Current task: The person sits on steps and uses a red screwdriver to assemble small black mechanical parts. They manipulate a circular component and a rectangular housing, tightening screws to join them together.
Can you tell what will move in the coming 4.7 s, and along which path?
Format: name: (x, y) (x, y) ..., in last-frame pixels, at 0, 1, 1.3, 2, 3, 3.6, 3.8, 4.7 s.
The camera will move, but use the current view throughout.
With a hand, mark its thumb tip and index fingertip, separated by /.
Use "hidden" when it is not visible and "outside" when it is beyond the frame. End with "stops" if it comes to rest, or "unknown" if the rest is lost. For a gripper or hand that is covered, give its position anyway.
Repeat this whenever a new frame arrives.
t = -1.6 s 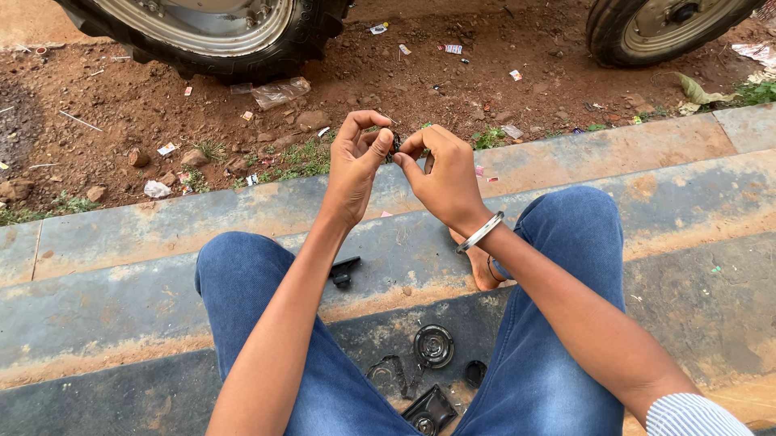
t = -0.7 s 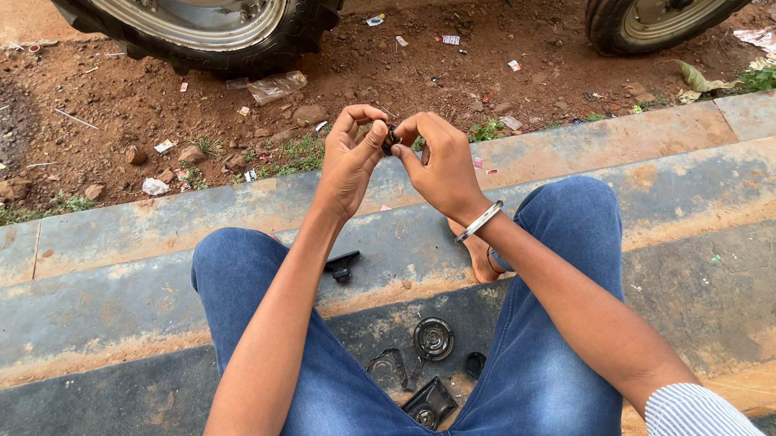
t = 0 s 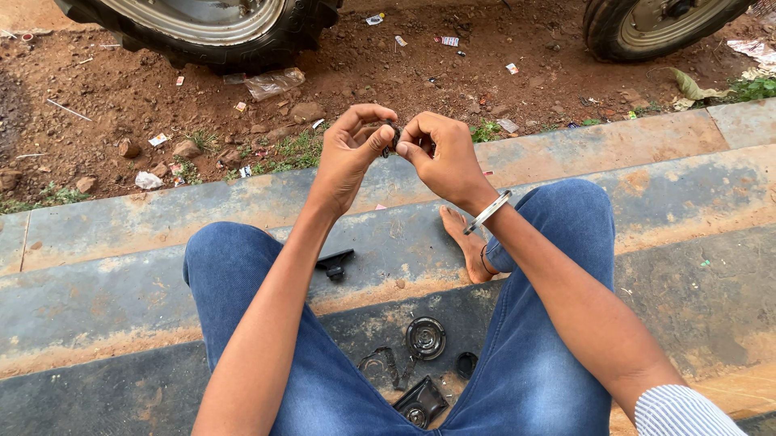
small black spool with copper coil: (392, 139) (395, 140) (394, 136) (359, 128) (341, 134) (357, 136) stops
left hand: (389, 134)/(387, 116) (404, 155)/(391, 128) (405, 150)/(391, 124) (334, 102)/(361, 113) (324, 102)/(353, 123) (330, 99)/(369, 126) (324, 101)/(355, 121) (336, 100)/(359, 126)
right hand: (400, 147)/(410, 147) (392, 151)/(414, 149) (402, 142)/(415, 145) (425, 131)/(431, 134) (456, 116)/(473, 105) (371, 165)/(371, 158) (375, 159)/(375, 167) (408, 149)/(417, 124)

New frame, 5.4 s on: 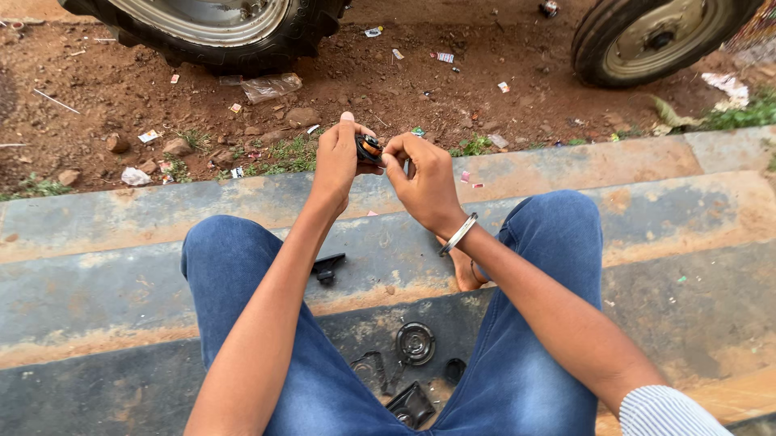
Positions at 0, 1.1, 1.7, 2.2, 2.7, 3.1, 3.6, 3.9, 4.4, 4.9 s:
small black spool with copper coil: (369, 149) (369, 152) (323, 120) (348, 132) (360, 135) (385, 160) (367, 142) (369, 152) (356, 148) (364, 168)
red-handled screwdriver: hidden hidden hidden hidden (433, 200) (435, 172) (450, 208) (427, 180) (435, 171) (433, 159)
left hand: (346, 112)/(371, 136) (368, 114)/(385, 150) (288, 102)/(325, 108) (317, 96)/(363, 129) (329, 95)/(374, 133) (382, 122)/(393, 155) (347, 106)/(376, 133) (367, 109)/(377, 152) (351, 109)/(358, 135) (371, 144)/(371, 164)
right hand: (386, 158)/(389, 155) (427, 120)/(429, 128) (435, 114)/(438, 122) (447, 102)/(446, 94) (394, 149)/(397, 175) (426, 111)/(417, 136) (401, 168)/(411, 191) (410, 123)/(395, 109) (422, 111)/(420, 138) (432, 91)/(432, 116)

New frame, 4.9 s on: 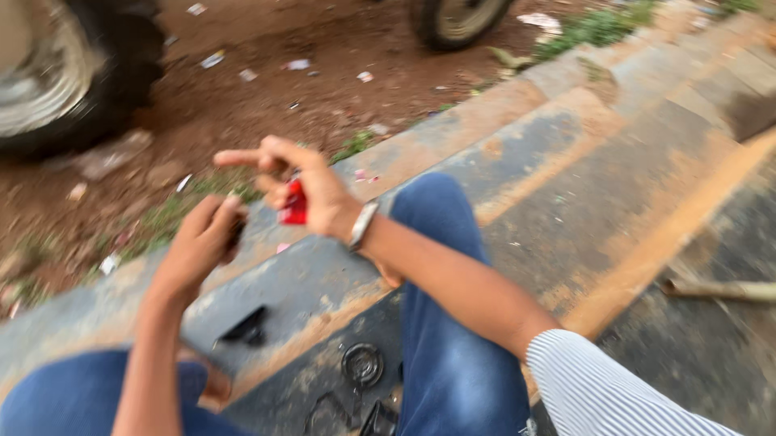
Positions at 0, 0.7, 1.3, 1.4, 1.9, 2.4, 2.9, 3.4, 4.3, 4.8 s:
small black spool with copper coil: (235, 228) (226, 214) (243, 212) (235, 209) (250, 225) (266, 227) (181, 224) (99, 227) outside outside
red-handled screwdriver: (295, 203) (326, 199) (312, 232) (324, 248) (310, 233) (334, 226) hidden hidden (366, 220) (327, 250)
left hand: (233, 202)/(243, 221) (189, 179)/(227, 212) (212, 180)/(230, 208) (197, 178)/(222, 203) (214, 185)/(240, 212) (253, 195)/(262, 228) (139, 194)/(175, 217) (31, 217)/(82, 221) (50, 230)/(65, 229) (238, 208)/(233, 215)
right hand: (269, 138)/(277, 163) (300, 145)/(307, 166) (268, 187)/(284, 215) (265, 222)/(285, 243) (271, 187)/(283, 211) (286, 177)/(293, 198) (250, 195)/(253, 205) (269, 177)/(263, 191) (315, 188)/(322, 170) (265, 230)/(270, 242)

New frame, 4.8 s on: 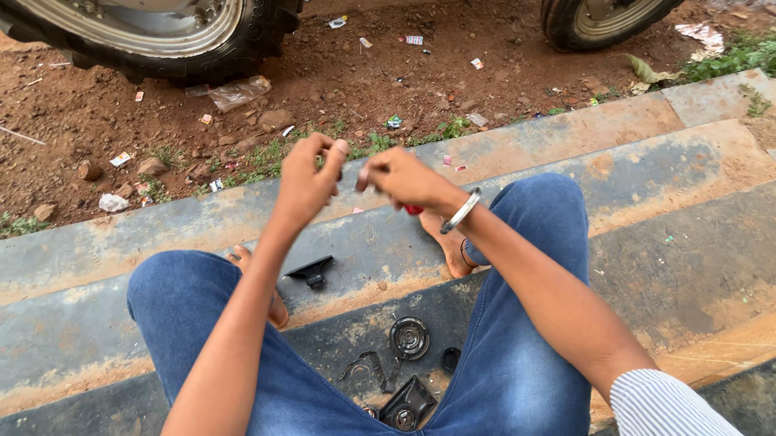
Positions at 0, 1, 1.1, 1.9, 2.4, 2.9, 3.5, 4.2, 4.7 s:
small black spool with copper coil: (370, 412) (312, 150) (320, 153) (329, 144) (341, 162) (314, 156) (280, 125) (230, 128) (325, 142)
red-handled screwdriver: (413, 207) (443, 158) (454, 150) (467, 141) (500, 125) (504, 127) (519, 129) (556, 138) (510, 153)
left hand: (344, 148)/(336, 155) (304, 121)/(325, 132) (315, 126)/(331, 135) (342, 155)/(330, 134) (337, 163)/(348, 152) (313, 160)/(317, 141) (281, 126)/(281, 109) (241, 140)/(231, 118) (328, 161)/(332, 125)
right hand: (361, 175)/(362, 187) (437, 100)/(428, 110) (455, 92)/(450, 100) (480, 75)/(479, 95) (527, 69)/(527, 81) (533, 71)/(530, 84) (545, 78)/(544, 90) (576, 95)/(575, 95) (494, 101)/(517, 52)

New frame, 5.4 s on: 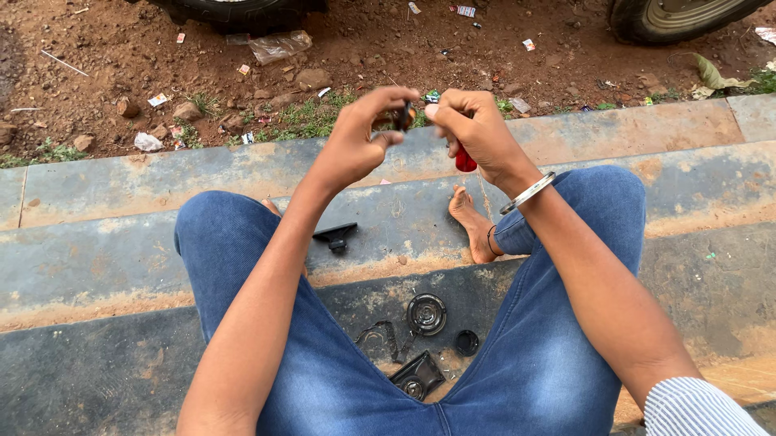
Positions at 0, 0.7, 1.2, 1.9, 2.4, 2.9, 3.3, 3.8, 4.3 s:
small black spool with copper coil: (404, 115) (389, 101) (413, 130) (364, 103) (432, 167) (396, 139) (369, 117) (337, 92) (323, 85)
red-handled screwdriver: (466, 159) (467, 155) (495, 145) (527, 133) (554, 124) (477, 158) (515, 132) (535, 112) hidden
left hand: (397, 136)/(417, 95) (386, 96)/(388, 84) (411, 133)/(418, 112) (349, 83)/(380, 90) (360, 97)/(375, 106) (446, 158)/(437, 115) (407, 161)/(398, 165) (349, 110)/(338, 77) (325, 102)/(322, 72)
right hand: (431, 107)/(442, 131) (454, 96)/(460, 115) (473, 82)/(459, 81) (538, 65)/(533, 83) (570, 63)/(563, 63) (447, 98)/(436, 107) (515, 52)/(502, 61) (560, 30)/(548, 38) (501, 86)/(534, 76)

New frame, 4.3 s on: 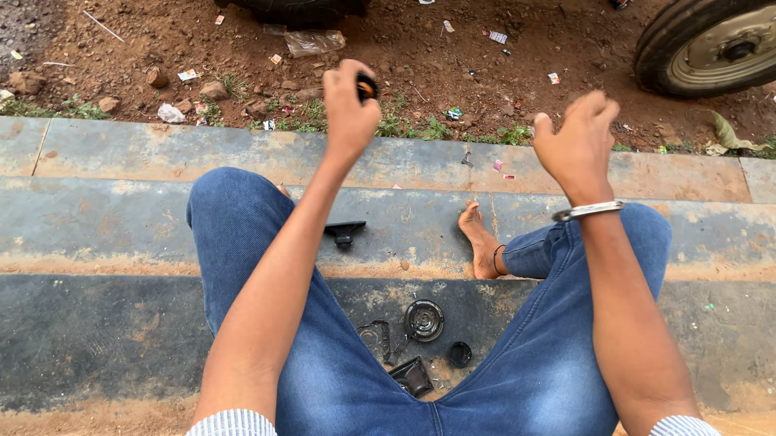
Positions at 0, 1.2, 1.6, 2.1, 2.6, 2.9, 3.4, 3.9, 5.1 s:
small black spool with copper coil: (366, 87) (477, 112) (457, 116) (452, 113) (461, 150) (430, 126) (422, 110) (445, 110) hidden
red-handled screwdriver: hidden (510, 171) (494, 183) (503, 181) (513, 170) (508, 173) (506, 186) hidden (530, 178)
left hand: (364, 104)/(368, 75) (440, 106)/(442, 82) (457, 130)/(467, 91) (449, 112)/(460, 94) (465, 164)/(475, 137) (447, 135)/(436, 131) (414, 89)/(426, 112) (435, 87)/(460, 96) (404, 83)/(406, 89)
right hand: (537, 112)/(570, 107) (495, 113)/(488, 113) (480, 118)/(463, 127) (481, 123)/(479, 139) (508, 107)/(505, 125) (501, 114)/(498, 132) (481, 124)/(480, 144) (506, 116)/(511, 122) (533, 101)/(527, 122)

